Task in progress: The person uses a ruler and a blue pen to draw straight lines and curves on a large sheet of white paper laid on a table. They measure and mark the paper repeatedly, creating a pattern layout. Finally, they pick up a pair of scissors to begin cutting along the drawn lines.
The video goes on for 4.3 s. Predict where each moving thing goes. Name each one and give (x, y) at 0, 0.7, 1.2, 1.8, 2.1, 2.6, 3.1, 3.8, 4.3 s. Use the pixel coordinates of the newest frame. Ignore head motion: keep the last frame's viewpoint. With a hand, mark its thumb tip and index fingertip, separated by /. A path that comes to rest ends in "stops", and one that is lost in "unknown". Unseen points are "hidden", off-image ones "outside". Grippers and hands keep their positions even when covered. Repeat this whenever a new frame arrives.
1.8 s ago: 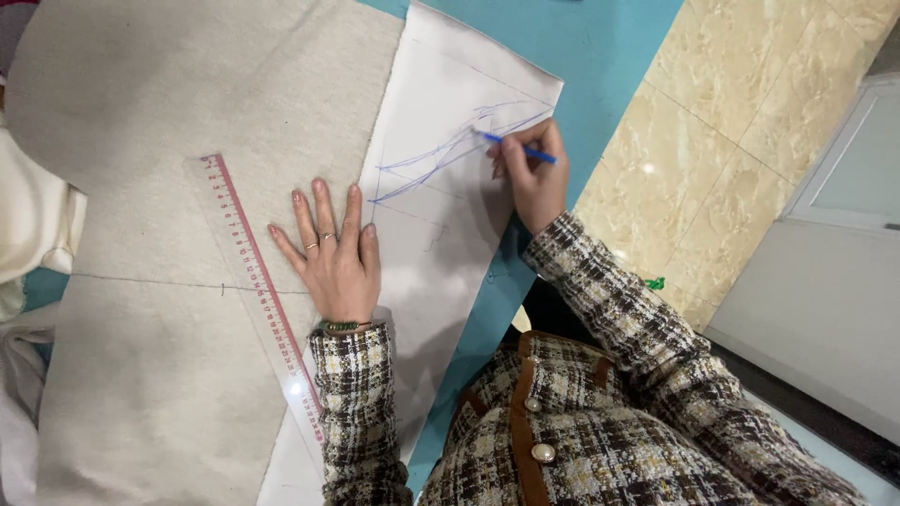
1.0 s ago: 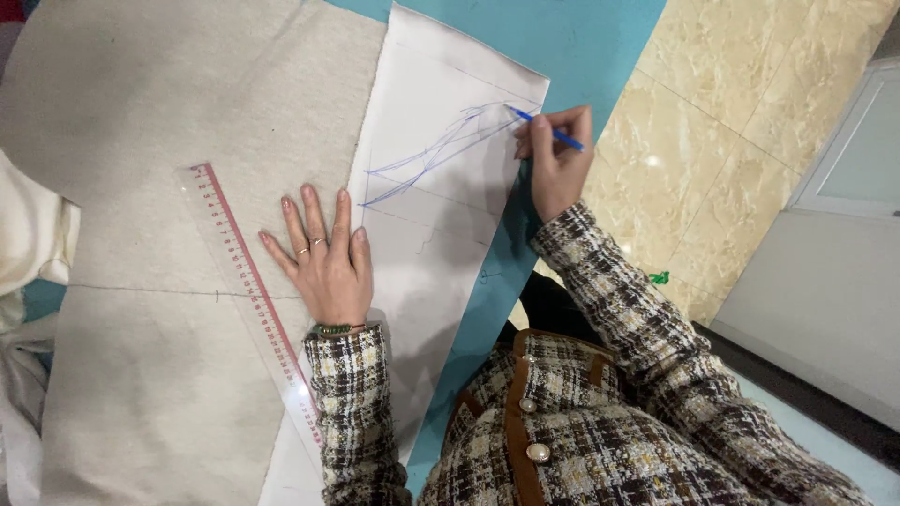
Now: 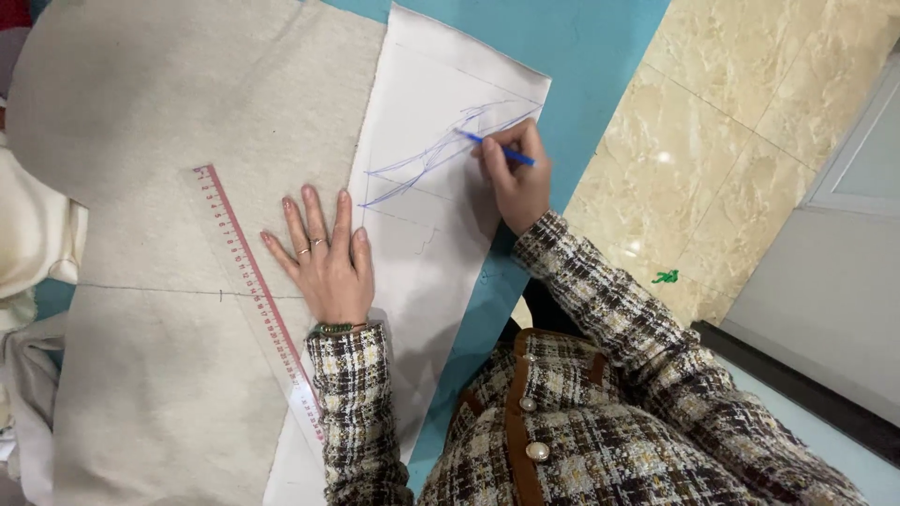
blue pen: (496, 148) (575, 121) (582, 95) (464, 122) (452, 127) (454, 127) (454, 126) (462, 122) (444, 132)
left hand: (361, 228)/(347, 192) (360, 224)/(347, 189) (462, 215)/(427, 183) (502, 175)/(463, 175) (496, 171)/(461, 162) (477, 174)/(447, 162) (475, 173)/(443, 164) (576, 112)/(521, 117) (569, 117)/(521, 122)
right hand: (488, 137)/(491, 142) (570, 111)/(570, 107) (562, 95)/(558, 94) (461, 133)/(467, 125) (448, 141)/(454, 131) (452, 142)/(458, 133) (451, 142)/(458, 130) (472, 139)/(470, 131) (458, 149)/(454, 141)

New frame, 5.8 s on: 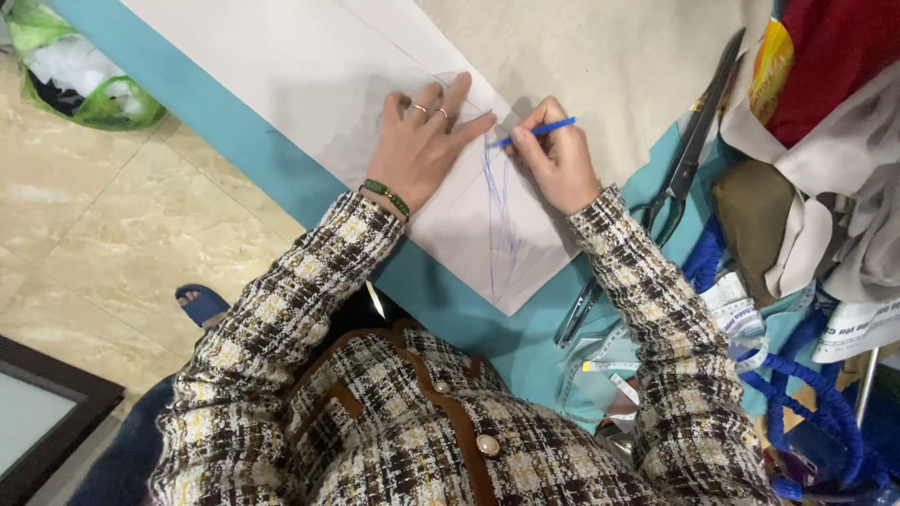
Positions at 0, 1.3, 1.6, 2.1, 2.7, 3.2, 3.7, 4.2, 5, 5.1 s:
blue pen: (534, 132) (619, 294) (565, 314) (571, 237) (558, 223) (584, 253) (590, 263) (604, 310) (673, 149) (673, 149)
left hand: (455, 128)/(490, 117) (475, 163)/(511, 139) (466, 188)/(515, 146) (481, 127)/(549, 74) (479, 122)/(547, 74) (483, 111)/(549, 61) (479, 105)/(545, 53) (480, 98)/(548, 48) (420, 192)/(476, 140) (422, 212)/(478, 166)
right hand: (513, 127)/(522, 136) (578, 270)/(579, 277) (516, 290)/(511, 281) (535, 196)/(531, 203) (520, 188)/(518, 196) (535, 216)/(531, 220) (546, 226)/(540, 231) (560, 267)/(555, 269) (703, 237)/(748, 217) (706, 273)/(725, 262)

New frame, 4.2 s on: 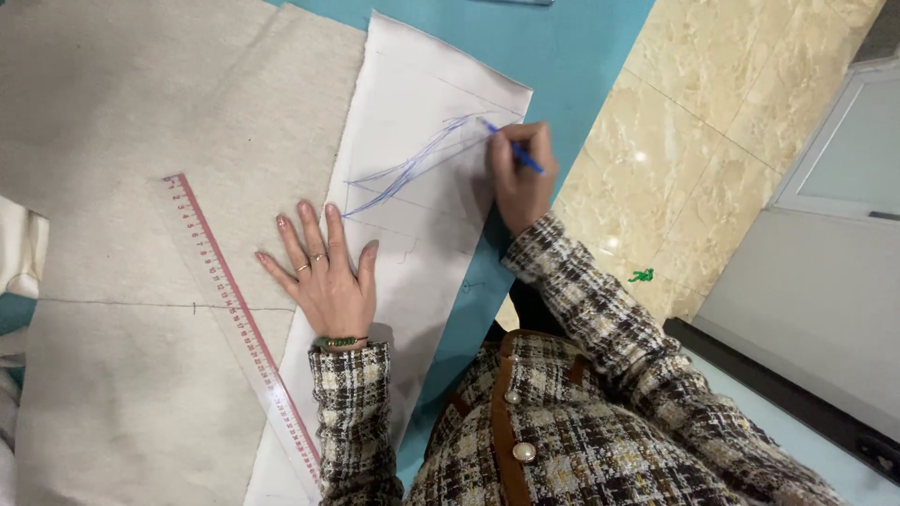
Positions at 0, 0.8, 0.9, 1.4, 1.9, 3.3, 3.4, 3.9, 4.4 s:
blue pen: (512, 146) (506, 33) stops
white measuring tape: outside outside outside (502, 0) (481, 3) (423, 77) (427, 74) (427, 94) (381, 198)
left hand: (377, 242)/(331, 204) (457, 265)/(408, 232) (473, 259)/(428, 226) (504, 241)/(463, 209) (450, 271)/(439, 253) (421, 263)/(406, 246) (422, 262)/(407, 244) (416, 248)/(386, 227) (421, 248)/(377, 230)
right hand: (501, 134)/(505, 137) outside outside outside outside (424, 191)/(408, 175) (425, 193)/(413, 176) (388, 206)/(393, 203) (388, 213)/(386, 211)

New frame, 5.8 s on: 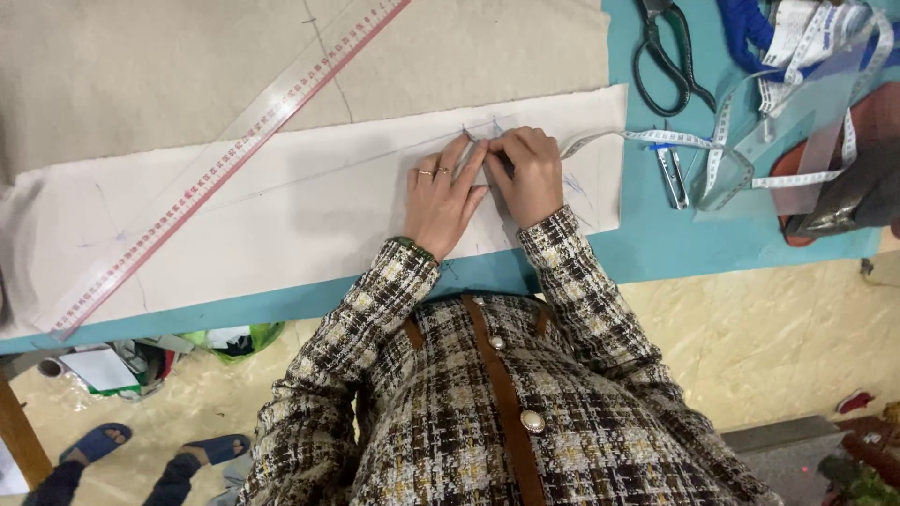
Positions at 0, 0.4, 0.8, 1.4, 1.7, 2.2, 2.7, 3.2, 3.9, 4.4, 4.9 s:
white measuring tape: (696, 142) (700, 143) (704, 142) (705, 142) (704, 144) (677, 171) (669, 177) (672, 183) (653, 198) (651, 194) (622, 199)
left hand: (487, 186)/(486, 144) (489, 182)/(493, 141) (493, 182)/(495, 139) (538, 171)/(547, 154) (561, 162)/(554, 164) (566, 150)/(557, 163) (606, 163)/(598, 170) (611, 181)/(603, 184) (613, 160)/(601, 165) (604, 157)/(591, 162) (574, 162)/(563, 169)
right hand: (489, 157)/(492, 151) (548, 166)/(559, 167) (549, 164)/(559, 167) (555, 167)/(561, 168) (589, 177)/(600, 170) (608, 188)/(617, 194) (615, 187)/(620, 196) (648, 206)/(656, 215) (629, 220)/(634, 222) (624, 220)/(628, 221) (588, 225)/(594, 225)

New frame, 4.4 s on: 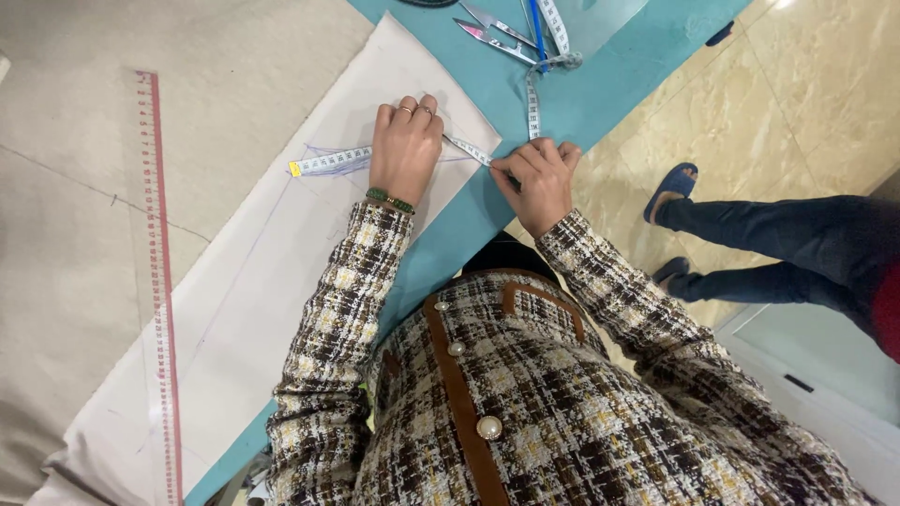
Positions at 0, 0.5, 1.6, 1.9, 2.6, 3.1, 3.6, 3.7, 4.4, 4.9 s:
blue pen: (539, 34) (539, 34) (539, 34) (498, 73) (344, 185) (225, 360) (207, 329) (204, 333) (209, 352) (212, 354)
clear ruler with red markings: (157, 288) (157, 288) (157, 288) (157, 288) (157, 288) (166, 299) (169, 296) stops
white measuring tape: (534, 112) (507, 134) (556, 43) (603, 40) stops
left hand: (440, 120)/(434, 131) (414, 143)/(410, 154) (354, 262)/(306, 251) (361, 259)/(324, 252) (229, 381)/(185, 395) (152, 428)/(100, 442) (125, 395)/(80, 407) (125, 394)/(83, 403) (127, 393)/(90, 398) (130, 396)/(81, 406)
right hand: (494, 168)/(497, 169) (467, 191)/(470, 190) outside (488, 92)/(505, 76) (343, 221)/(330, 213) (201, 408)/(191, 398) (182, 383)/(172, 361) (178, 387)/(169, 366) (180, 404)/(166, 389) (183, 407)/(170, 392)

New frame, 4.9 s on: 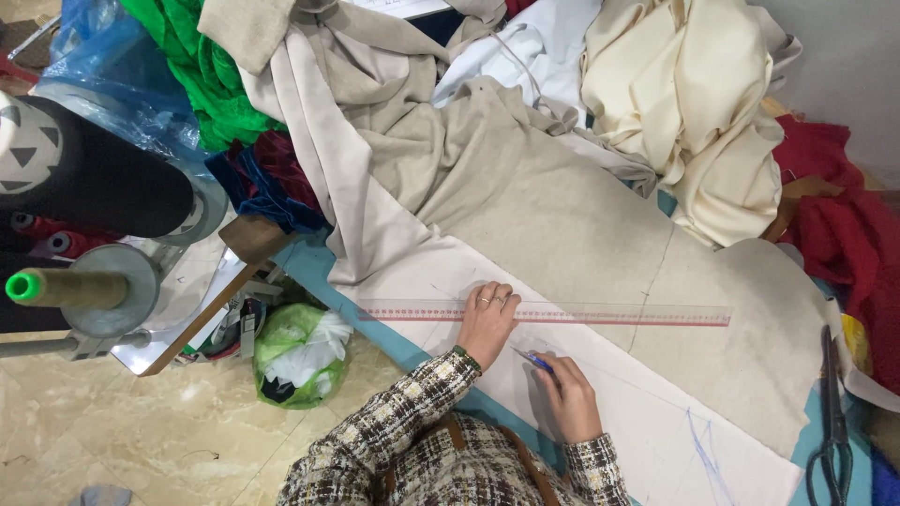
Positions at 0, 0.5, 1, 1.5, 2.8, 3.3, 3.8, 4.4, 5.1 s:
blue pen: (537, 361) (535, 362) (538, 364) (578, 404) outside outside outside outside outside
clear ruler with red markings: (546, 313) (546, 316) (550, 314) (573, 357) outside outside outside outside outside
left hand: (513, 321)/(517, 298) (509, 313)/(520, 306) (515, 309)/(522, 302) (556, 349)/(546, 336) outside/(719, 478) outside (700, 490)/(711, 464) (694, 478)/(713, 444) (690, 475)/(715, 444)
right hand: (539, 371)/(536, 354) (537, 371)/(533, 354) (538, 375)/(538, 356) (568, 409)/(577, 388) outside outside outside outside outside

